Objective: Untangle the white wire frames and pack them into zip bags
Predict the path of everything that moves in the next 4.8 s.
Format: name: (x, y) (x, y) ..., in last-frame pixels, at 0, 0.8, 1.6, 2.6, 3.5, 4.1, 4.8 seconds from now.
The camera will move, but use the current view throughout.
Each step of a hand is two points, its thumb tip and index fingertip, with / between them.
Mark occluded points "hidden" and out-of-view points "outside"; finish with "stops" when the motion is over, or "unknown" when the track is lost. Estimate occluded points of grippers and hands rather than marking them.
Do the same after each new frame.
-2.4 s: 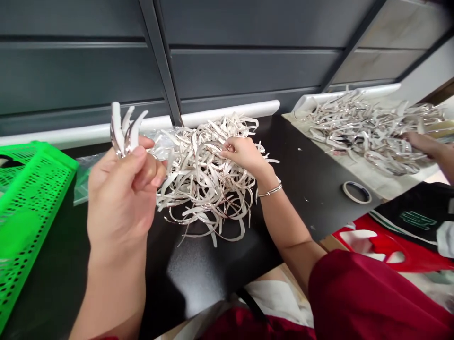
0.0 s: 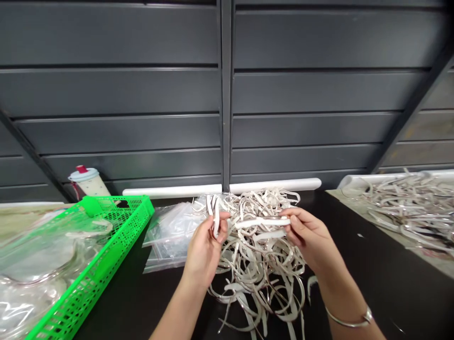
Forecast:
bunch of white wire frames: (214, 215) (214, 215) (230, 216) (217, 211) (218, 218) (220, 218) (222, 219)
left hand: (217, 216)/(229, 216) (212, 215)/(224, 217) (238, 230)/(245, 232) (228, 223)/(234, 225) (220, 219)/(232, 218) (219, 220)/(232, 220) (222, 220)/(235, 221)
right hand: (288, 218)/(281, 219) (249, 240)/(254, 247) (243, 246)/(234, 252) (259, 233)/(253, 234) (273, 220)/(265, 220) (285, 262)/(276, 256) (286, 210)/(285, 206)

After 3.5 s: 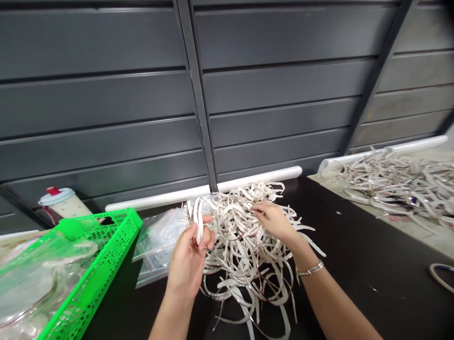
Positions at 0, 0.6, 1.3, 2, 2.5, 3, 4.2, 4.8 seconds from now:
bunch of white wire frames: (196, 221) (197, 221) (200, 222) (206, 217) (197, 215) (220, 224) (224, 227) (237, 226)
white wire frame: hidden hidden (291, 218) (263, 229) (254, 208) (245, 228) (255, 232) (265, 227)
left hand: (198, 222)/(211, 219) (197, 223)/(210, 221) (200, 223)/(214, 221) (217, 228)/(214, 234) (207, 226)/(205, 233) (230, 240)/(236, 238) (241, 246)/(244, 256) (243, 247)/(253, 255)
right hand: (256, 214)/(249, 214) (272, 251)/(263, 246) (263, 202)/(263, 199) (253, 212)/(250, 210) (251, 212)/(248, 205) (230, 250)/(221, 237) (244, 251)/(231, 246) (240, 237)/(238, 253)

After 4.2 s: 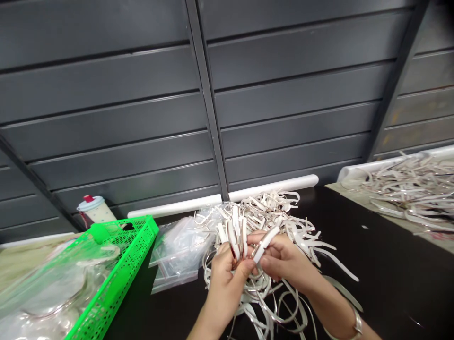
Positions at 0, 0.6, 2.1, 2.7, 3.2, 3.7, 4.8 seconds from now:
bunch of white wire frames: (235, 236) (248, 236) (247, 247) (247, 244) (207, 226) (223, 234) (253, 245)
white wire frame: (266, 243) (276, 237) (268, 238) hidden hidden hidden hidden
white wire frame: hidden hidden hidden hidden outside (244, 330) (263, 244)
left hand: (252, 255)/(256, 267) (254, 256)/(265, 266) (255, 275)/(265, 281) (260, 275)/(270, 278) (223, 243)/(227, 228) (235, 253)/(245, 245) (255, 272)/(267, 245)
right hand: (254, 260)/(242, 255) (251, 246)/(249, 263) (249, 243)/(237, 262) (245, 253)/(235, 263) outside (259, 305)/(244, 312) (242, 278)/(232, 265)

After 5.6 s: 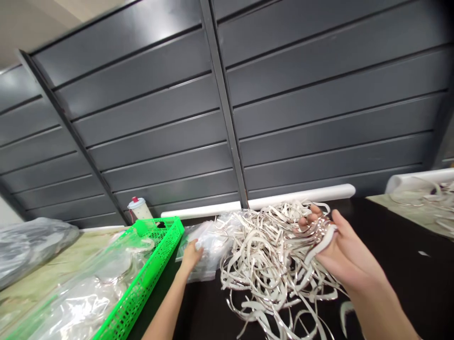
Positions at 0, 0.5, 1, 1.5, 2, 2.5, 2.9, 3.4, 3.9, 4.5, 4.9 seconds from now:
bunch of white wire frames: (316, 236) (323, 236) (291, 250) (275, 249) (271, 240) (270, 250) (271, 245) (267, 247) (278, 244) (292, 270) (286, 280)
clear zip bag: (206, 246) (204, 245) (216, 239) (249, 250) (249, 263) (249, 263) (250, 268) (251, 275) (254, 272) (250, 265) (244, 255)
left hand: (206, 242)/(204, 237) (198, 246)/(196, 243) (209, 228)/(205, 230) (237, 241)/(236, 260) (240, 248)/(240, 266) (244, 251)/(248, 268) (242, 246)/(243, 265) (250, 261)/(245, 234) (241, 257)/(243, 263) (241, 257)/(244, 260) (233, 254)/(238, 256)
right hand: (327, 213)/(316, 207) (330, 209)/(327, 211) (294, 225)/(293, 224) (275, 228)/(271, 229) (250, 253)/(256, 257) (246, 262)/(250, 261) (251, 260)/(257, 262) (254, 268)/(241, 263) (264, 263)/(268, 269) (279, 273)/(269, 271) (248, 278)/(236, 263)

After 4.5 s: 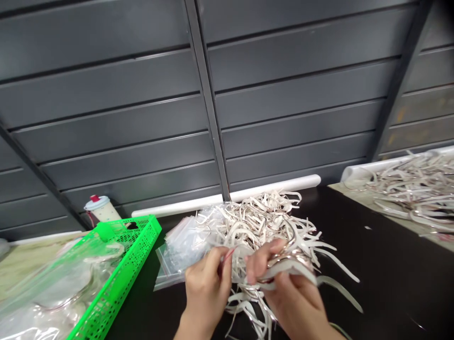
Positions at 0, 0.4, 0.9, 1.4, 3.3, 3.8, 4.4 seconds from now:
bunch of white wire frames: (287, 265) (276, 275) (263, 269) (252, 271) (240, 255) (251, 257) (249, 252)
clear zip bag: (240, 264) (231, 253) (240, 260) (245, 264) (241, 251) (252, 253) (249, 250)
left hand: (228, 255)/(231, 258) (220, 254)/(225, 255) (246, 270)/(252, 261) (248, 271)/(255, 269) (222, 244)/(220, 257) (230, 240)/(230, 253) (219, 237)/(222, 249)
right hand: (274, 270)/(263, 271) (238, 278)/(225, 265) (240, 271)/(222, 265) (256, 289)/(243, 294) unknown

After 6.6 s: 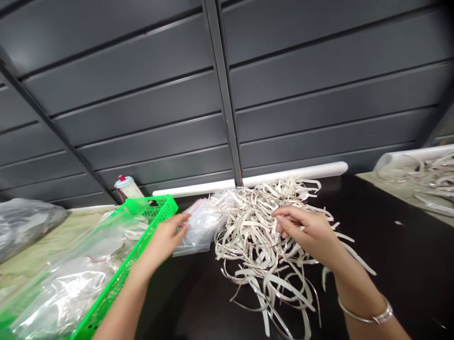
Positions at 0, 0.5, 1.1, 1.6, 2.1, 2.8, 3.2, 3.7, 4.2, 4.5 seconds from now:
white wire frame: hidden hidden hidden hidden (263, 208) (244, 203) (250, 209) (234, 196) (252, 206) (244, 202)
white wire frame: hidden hidden hidden hidden hidden hidden (256, 198) (279, 187) (257, 198) (254, 199)
left hand: (188, 225)/(190, 217) (245, 229)/(248, 223) (227, 226)/(232, 223) (228, 231)/(232, 226) (229, 229)/(234, 226) (245, 215)/(244, 216) (247, 223)/(248, 222) (237, 212)/(235, 215) (250, 224)/(248, 229) (247, 219)/(252, 230)
right hand: (278, 219)/(272, 221) (266, 222)/(265, 230) (264, 219)/(261, 224) (262, 221)/(255, 212) (263, 213)/(264, 217) (262, 209)/(262, 214) (247, 213)/(249, 219) (268, 197)/(264, 203) (249, 212)/(253, 223) (250, 213)/(253, 222)

